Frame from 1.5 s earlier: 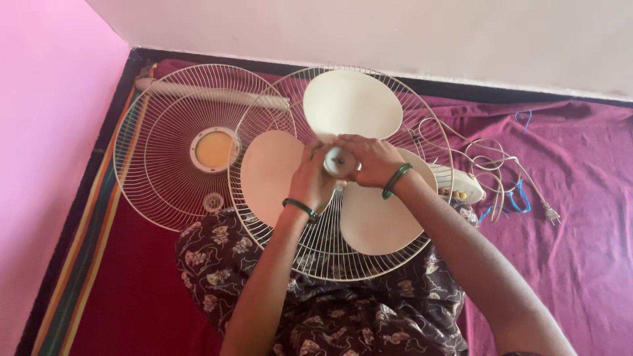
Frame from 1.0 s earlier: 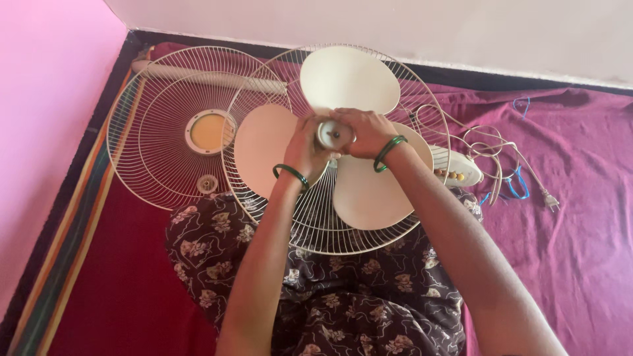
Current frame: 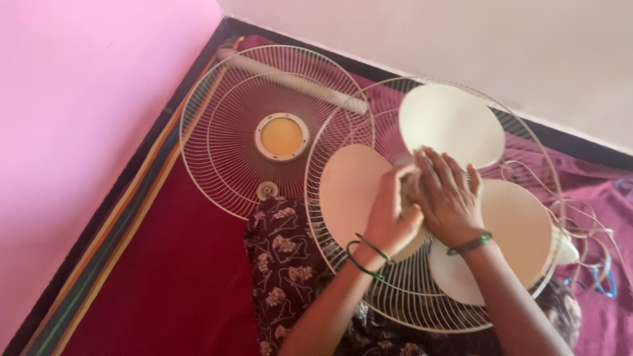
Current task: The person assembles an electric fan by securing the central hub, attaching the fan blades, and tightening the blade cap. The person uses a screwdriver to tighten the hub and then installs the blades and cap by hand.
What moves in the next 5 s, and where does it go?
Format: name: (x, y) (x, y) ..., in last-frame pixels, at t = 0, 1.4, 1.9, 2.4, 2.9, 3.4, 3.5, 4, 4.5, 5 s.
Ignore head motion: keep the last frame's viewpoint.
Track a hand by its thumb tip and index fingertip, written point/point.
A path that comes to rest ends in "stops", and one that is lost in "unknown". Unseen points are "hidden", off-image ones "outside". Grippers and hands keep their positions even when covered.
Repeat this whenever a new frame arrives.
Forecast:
white three-blade fan propeller: (423, 188) (413, 181) (428, 190) (439, 198) stops
small round white blade cap: (267, 191) hidden (204, 230) (425, 158) (435, 164) (426, 166) (426, 164) (418, 149) (330, 164) (314, 161)
left hand: (415, 206)/(411, 164) (251, 207)/(247, 197) (232, 223)/(213, 216) (452, 178)/(435, 151) (439, 180)/(439, 147) (428, 179)/(440, 143) (429, 173)/(438, 145) (435, 155)/(424, 137) (347, 161)/(338, 147) (324, 159)/(314, 148)
right hand: (413, 197)/(422, 152) (400, 192)/(410, 148) (428, 190)/(430, 155) (457, 188)/(457, 146) (439, 186)/(448, 143) (443, 167)/(443, 155) (445, 170)/(446, 153) (443, 189)/(433, 183) (443, 193)/(436, 186) (506, 212)/(513, 184)

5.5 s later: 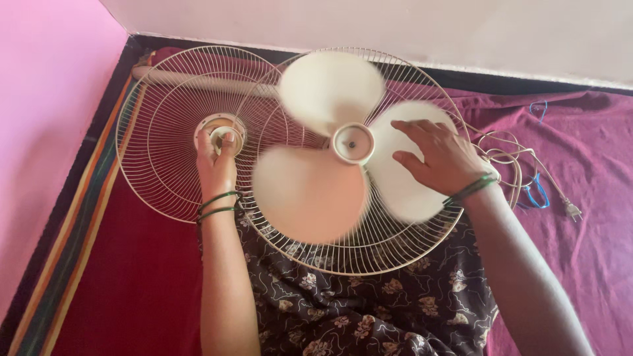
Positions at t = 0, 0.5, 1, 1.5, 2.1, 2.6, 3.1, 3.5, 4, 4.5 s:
right hand: (395, 157)/(394, 126) (389, 190)/(391, 152) (396, 161)/(404, 121) (405, 141)/(421, 102) (406, 151)/(415, 120) (411, 144)/(426, 111) (404, 153)/(417, 118) (410, 145)/(426, 107) (420, 135)/(438, 109) (401, 152)/(409, 125)

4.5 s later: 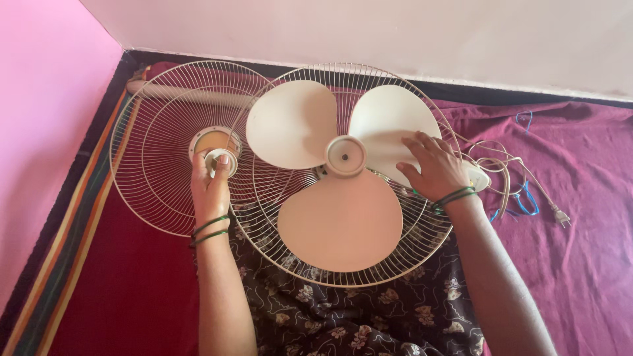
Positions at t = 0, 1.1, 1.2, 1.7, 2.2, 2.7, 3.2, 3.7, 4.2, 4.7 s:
small round white blade cap: (221, 163) (220, 165) (220, 165) (219, 165) (284, 148) (324, 155) (345, 153) (353, 155) (375, 153) (370, 145)
left hand: (226, 153)/(221, 151) (224, 156)/(219, 151) (224, 156)/(219, 151) (224, 156)/(219, 151) (296, 148)/(282, 140) (338, 156)/(324, 143) (353, 153)/(339, 138) (355, 156)/(348, 144) (361, 180)/(350, 143) (359, 179)/(348, 143)
right hand: (398, 167)/(405, 140) (385, 191)/(396, 154) (389, 182)/(402, 143) (412, 180)/(419, 163) (391, 168)/(397, 142) (362, 188)/(352, 170) (359, 189)/(353, 168) (355, 169)/(360, 148) (377, 166)/(380, 146) (372, 154)/(369, 136)

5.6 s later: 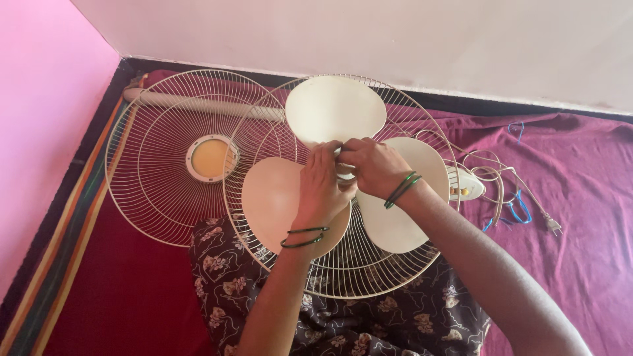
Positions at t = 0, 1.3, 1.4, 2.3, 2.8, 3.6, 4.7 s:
small round white blade cap: (345, 160) (378, 148) (385, 153) (345, 167) (350, 167) (352, 166) (355, 170)
left hand: (353, 181)/(339, 143) (355, 186)/(333, 141) (354, 185)/(333, 142) (357, 190)/(335, 144) (356, 193)/(349, 172) (374, 201)/(350, 171) (374, 203)/(353, 170)
right hand: (349, 174)/(339, 165) (391, 145)/(376, 134) (406, 146)/(385, 140) (365, 177)/(352, 148) (374, 173)/(362, 144) (404, 169)/(391, 141) (397, 216)/(384, 205)

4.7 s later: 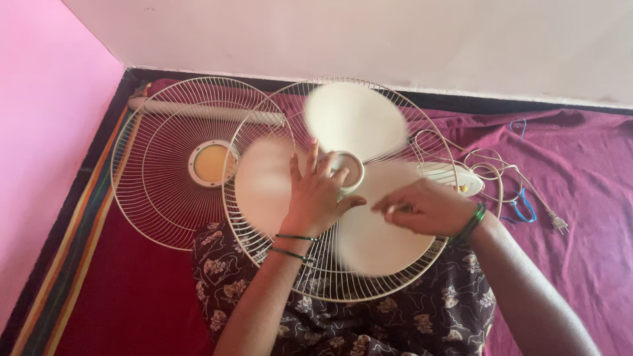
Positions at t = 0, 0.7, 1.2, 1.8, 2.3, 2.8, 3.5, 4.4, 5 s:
small round white blade cap: (345, 170) (343, 167) (344, 167) (344, 164) (363, 159) (345, 160) (339, 164) stops
left hand: (365, 203)/(343, 171) (351, 203)/(343, 166) (357, 198)/(342, 165) (356, 202)/(342, 155) (361, 210)/(335, 147) (362, 209)/(330, 144) stops
right hand: (386, 215)/(374, 204) (378, 186)/(366, 162) (379, 177)/(372, 146) (367, 179)/(361, 162) (369, 143)/(347, 147) (347, 169)/(342, 142) (338, 177)/(334, 161) (351, 173)/(337, 161) (347, 175)/(337, 164)

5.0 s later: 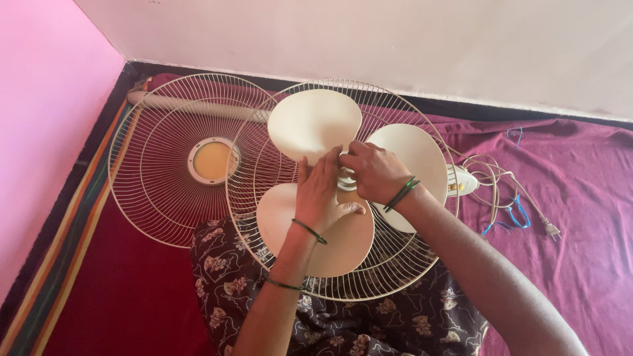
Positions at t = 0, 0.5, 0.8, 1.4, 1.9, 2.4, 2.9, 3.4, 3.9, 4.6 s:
right hand: (353, 177)/(344, 166) (353, 176)/(342, 173) (354, 178)/(341, 173) (349, 179)/(345, 174) (350, 178)/(346, 170) (341, 169)/(350, 161) (351, 175)/(347, 159) (340, 175)/(353, 167) (346, 186)/(350, 169) (346, 187)/(345, 171)

